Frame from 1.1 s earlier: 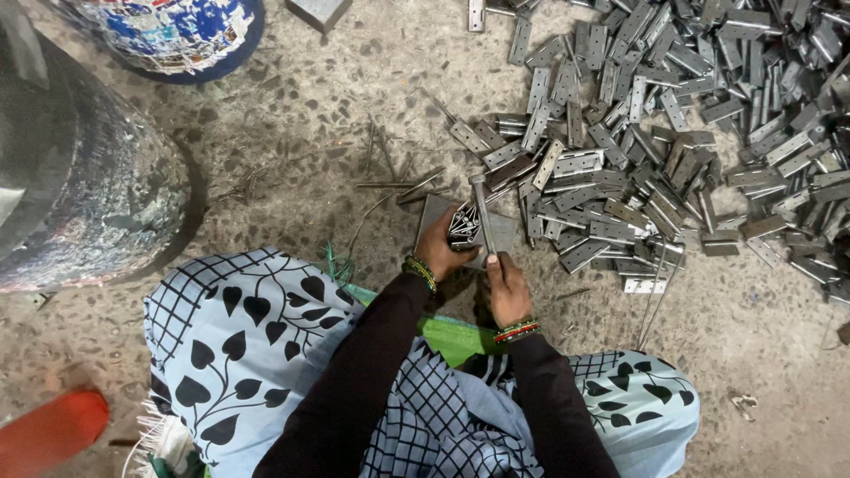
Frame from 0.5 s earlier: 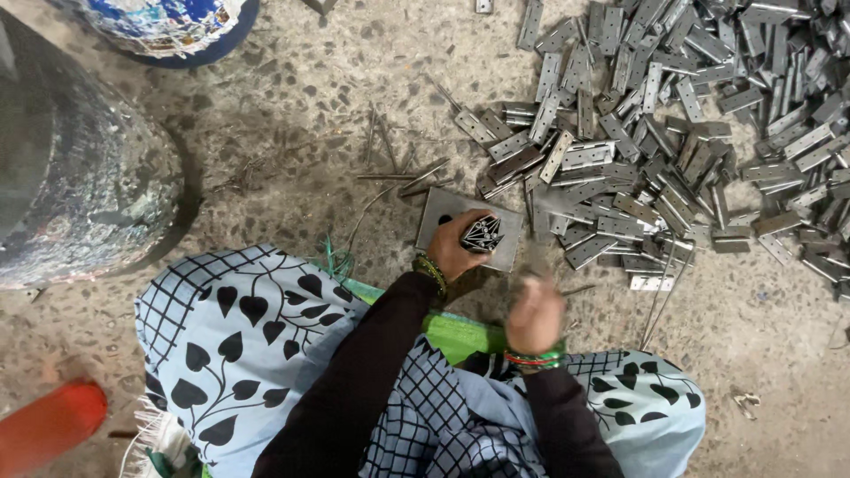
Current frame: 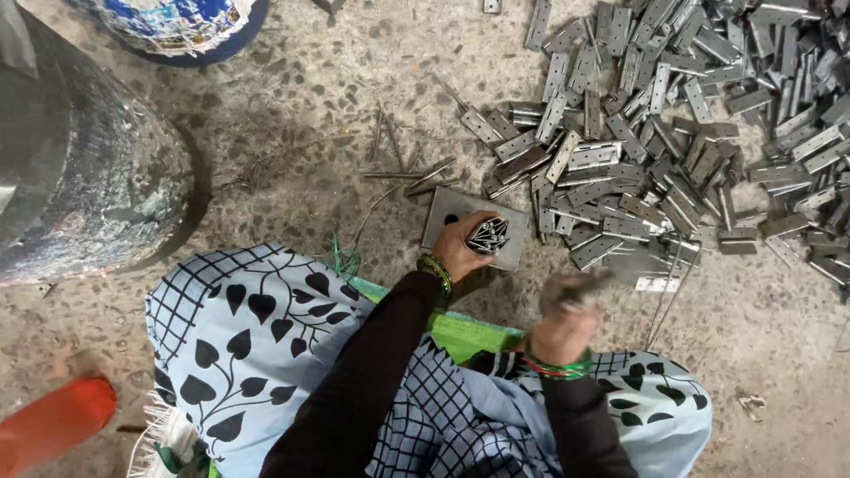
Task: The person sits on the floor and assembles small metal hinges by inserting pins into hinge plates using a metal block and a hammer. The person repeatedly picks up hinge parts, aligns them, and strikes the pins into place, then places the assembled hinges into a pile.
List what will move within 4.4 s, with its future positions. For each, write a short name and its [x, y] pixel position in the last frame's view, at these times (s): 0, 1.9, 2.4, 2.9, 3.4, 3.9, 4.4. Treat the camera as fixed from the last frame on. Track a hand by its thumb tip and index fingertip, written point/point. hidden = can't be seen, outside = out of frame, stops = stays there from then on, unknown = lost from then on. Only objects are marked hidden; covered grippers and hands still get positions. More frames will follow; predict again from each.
metal hammer: [584, 288] [597, 274] stops
steel block with a round hole: [474, 228] [474, 228] [474, 228] [489, 243] [482, 235] [478, 236] [483, 230]
left hand: [498, 253]/[499, 215] outside [248, 164]/[121, 102] [459, 269]/[440, 236] [467, 255]/[448, 224] [455, 251]/[428, 225] [450, 238]/[432, 218]
right hand: [550, 281]/[538, 277] [623, 261]/[656, 234] [592, 263]/[630, 257] [562, 271]/[590, 263] [507, 267]/[540, 246] [505, 266]/[535, 236] [569, 271]/[604, 258]

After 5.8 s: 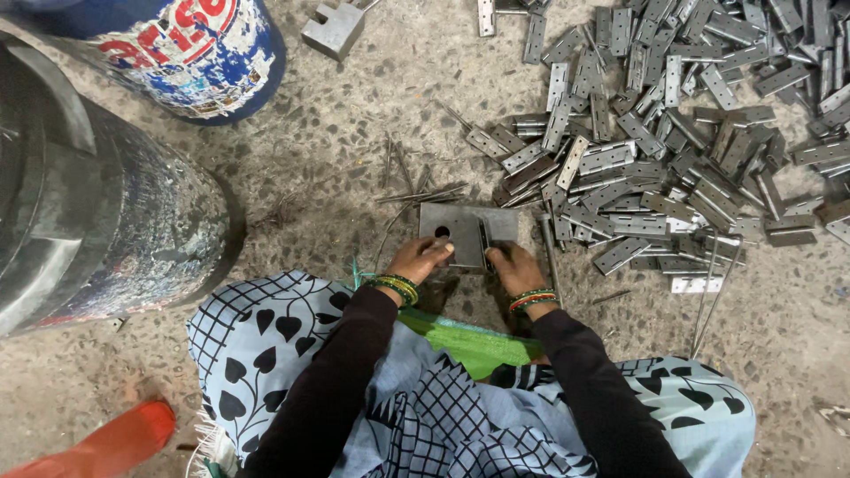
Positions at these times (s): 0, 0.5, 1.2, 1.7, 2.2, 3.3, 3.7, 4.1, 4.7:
bundle of steel and rusty hinges: [485, 244] [461, 249] [425, 234] [425, 231] [432, 242] [420, 252] stops
steel hinge: hidden hidden hidden [564, 200] [481, 239] [454, 260] [446, 263] hidden hidden
left hand: [453, 246]/[440, 242] [451, 242]/[446, 246] [433, 224]/[445, 221] [438, 227]/[438, 219] [454, 241]/[419, 243] [440, 250]/[411, 246] [441, 237]/[433, 239] [441, 241]/[412, 243] [439, 238]/[442, 237]
right hand: [484, 253]/[497, 242] [476, 259]/[472, 244] [512, 183]/[527, 183] [571, 195]/[578, 194] [488, 259]/[491, 239] [468, 260]/[467, 261] [469, 262]/[468, 248] [572, 249]/[609, 231] [551, 244]/[586, 244]

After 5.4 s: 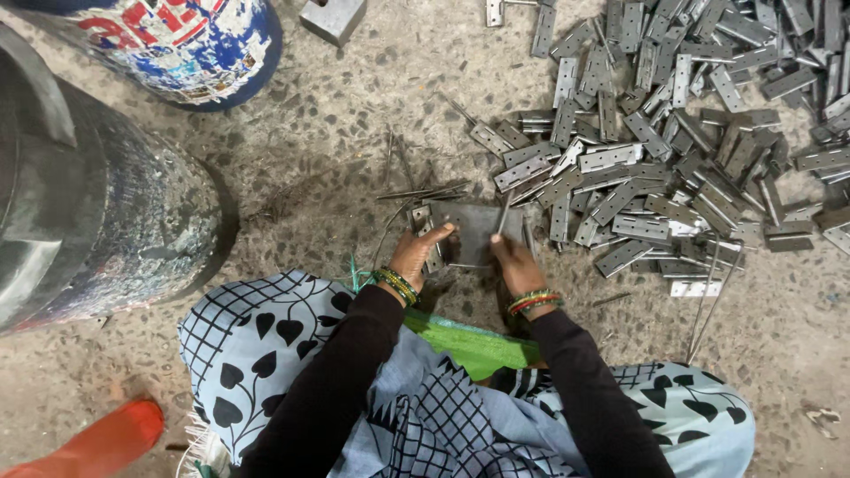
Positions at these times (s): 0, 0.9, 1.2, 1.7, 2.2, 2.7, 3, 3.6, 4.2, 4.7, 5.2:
bundle of steel and rusty hinges: [426, 238] [431, 228] [439, 233] [445, 231] [442, 230] [433, 232] [436, 234] [440, 238] [436, 222] stops
steel hinge: [503, 223] [455, 237] hidden hidden hidden hidden hidden hidden hidden hidden hidden
steel hinge: hidden hidden hidden hidden [579, 217] [503, 224] [508, 217] [466, 243] [450, 240] hidden hidden
tarnished brown hinge: hidden hidden hidden hidden [520, 168] [520, 168] [520, 168] [520, 168] [520, 168] [524, 177] [512, 192]
left hand: [452, 231]/[413, 235] [443, 219]/[448, 221] [453, 230]/[448, 237] [456, 229]/[456, 232] [455, 226]/[449, 224] [450, 228]/[443, 225] [455, 230]/[443, 233] [461, 237]/[437, 236] [454, 224]/[454, 224] [457, 230]/[446, 232] [454, 215]/[455, 221]
right hand: [502, 238]/[504, 235] [462, 252]/[464, 231] [548, 176]/[578, 179] [570, 191]/[598, 205] [576, 219]/[590, 219] [503, 227]/[502, 218] [512, 233]/[511, 237] [477, 245]/[482, 248] [456, 263]/[459, 237] [538, 193]/[542, 169] [523, 216]/[531, 200]

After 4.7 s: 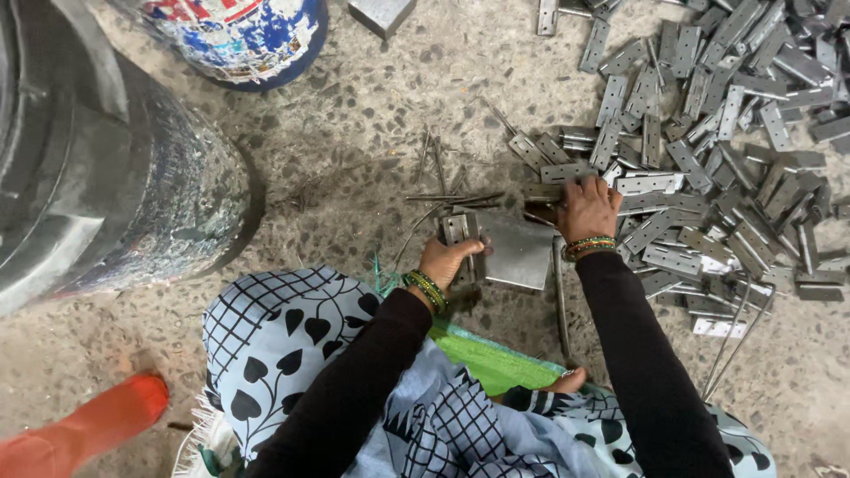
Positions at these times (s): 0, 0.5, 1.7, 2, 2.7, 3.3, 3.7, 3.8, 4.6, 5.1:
tarnished brown hinge: [550, 194] [543, 210] [507, 245] [552, 225] [492, 249] hidden hidden hidden hidden hidden
rusty brown hinge: [542, 216] [542, 216] [542, 216] [542, 216] [542, 216] [561, 218] [565, 210] [531, 232] [530, 235] [546, 229]
left hand: [480, 244]/[468, 244] [480, 229]/[478, 234] [485, 238]/[480, 243] [485, 235]/[484, 237] [484, 227]/[484, 235] [493, 235]/[493, 229] [489, 230]/[488, 223] [487, 229]/[486, 220] [484, 231]/[483, 224] [485, 234]/[482, 232]
right hand: [563, 210]/[568, 186] [550, 234]/[561, 218] [533, 247]/[530, 231] [546, 252]/[547, 241] [488, 274]/[501, 247] [570, 228]/[582, 208] [572, 226]/[575, 195] [541, 244]/[547, 209] [523, 253]/[552, 237] [551, 229]/[555, 214]

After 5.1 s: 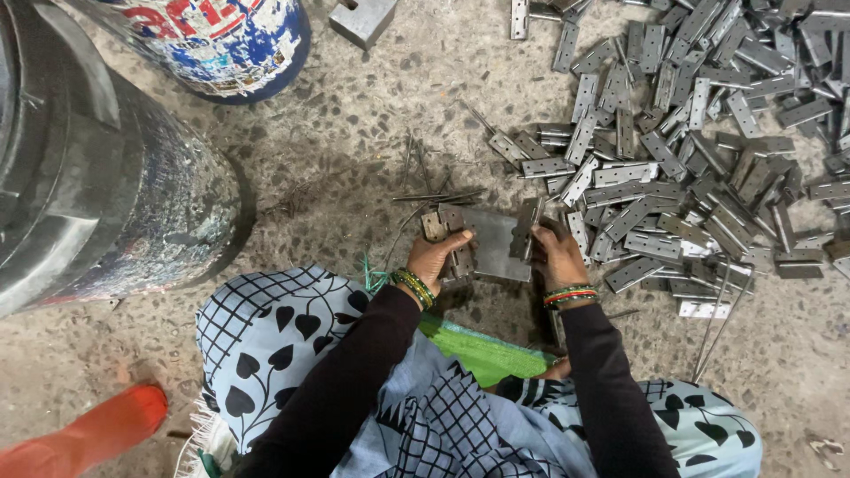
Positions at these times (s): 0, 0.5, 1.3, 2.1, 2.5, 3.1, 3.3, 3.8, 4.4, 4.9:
metal hammer: hidden hidden [565, 267] [517, 273] [510, 277] stops
bundle of steel and rusty hinges: [446, 236] [444, 240] [433, 223] [430, 222] [429, 222] [445, 225] [452, 233] [450, 229] [454, 230] [460, 237]
rusty brown hinge: [527, 230] [513, 239] [491, 253] [491, 253] [491, 252] [457, 222] hidden hidden hidden hidden
steel hinge: hidden hidden hidden hidden hidden hidden hidden [601, 251] [558, 221] [496, 241]
left hand: [468, 236]/[466, 234] [465, 236]/[463, 229] [451, 216]/[448, 215] [449, 215]/[446, 214] [452, 217]/[449, 217] [456, 225]/[464, 218] [466, 234]/[469, 221] [462, 225]/[461, 212] [468, 230]/[467, 223] [475, 235]/[476, 227]
right hand: [533, 229]/[537, 216] [503, 247]/[516, 217] [591, 282]/[575, 288] [536, 273]/[552, 266] [499, 261]/[528, 248] [497, 223]/[508, 216] [578, 214]/[606, 210] [604, 245]/[609, 242] [549, 254]/[556, 246] [502, 268]/[513, 245]

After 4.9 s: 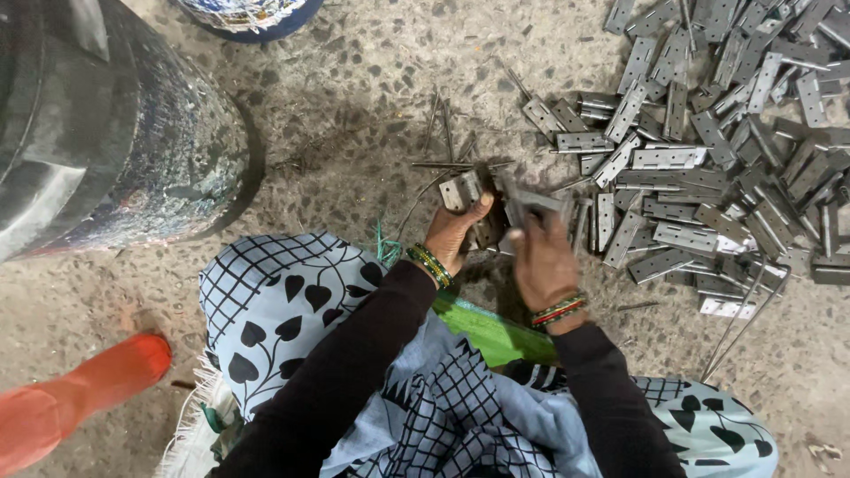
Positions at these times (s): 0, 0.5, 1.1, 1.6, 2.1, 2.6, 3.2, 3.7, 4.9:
metal hammer: [579, 228] [555, 256] [733, 197] [796, 282] [748, 170] [587, 194] [684, 162] [558, 202] [587, 212]
bundle of steel and rusty hinges: [471, 206] [488, 189] [508, 213] [518, 214] [522, 213] [512, 214] [527, 216] [526, 211] [527, 225]
left hand: [488, 204]/[489, 197] [506, 214]/[499, 183] [518, 237]/[524, 204] [527, 240]/[532, 204] [523, 229]/[528, 201] [523, 238]/[523, 193] [531, 240]/[541, 198] [535, 244]/[542, 209] [529, 247]/[537, 210]
right hand: [513, 241]/[526, 216] [542, 264]/[568, 259] [652, 264]/[624, 263] [703, 319]/[663, 305] [682, 270]/[643, 270] [575, 232]/[559, 232] [654, 246]/[634, 241] [574, 280]/[568, 283] [605, 294]/[599, 283]

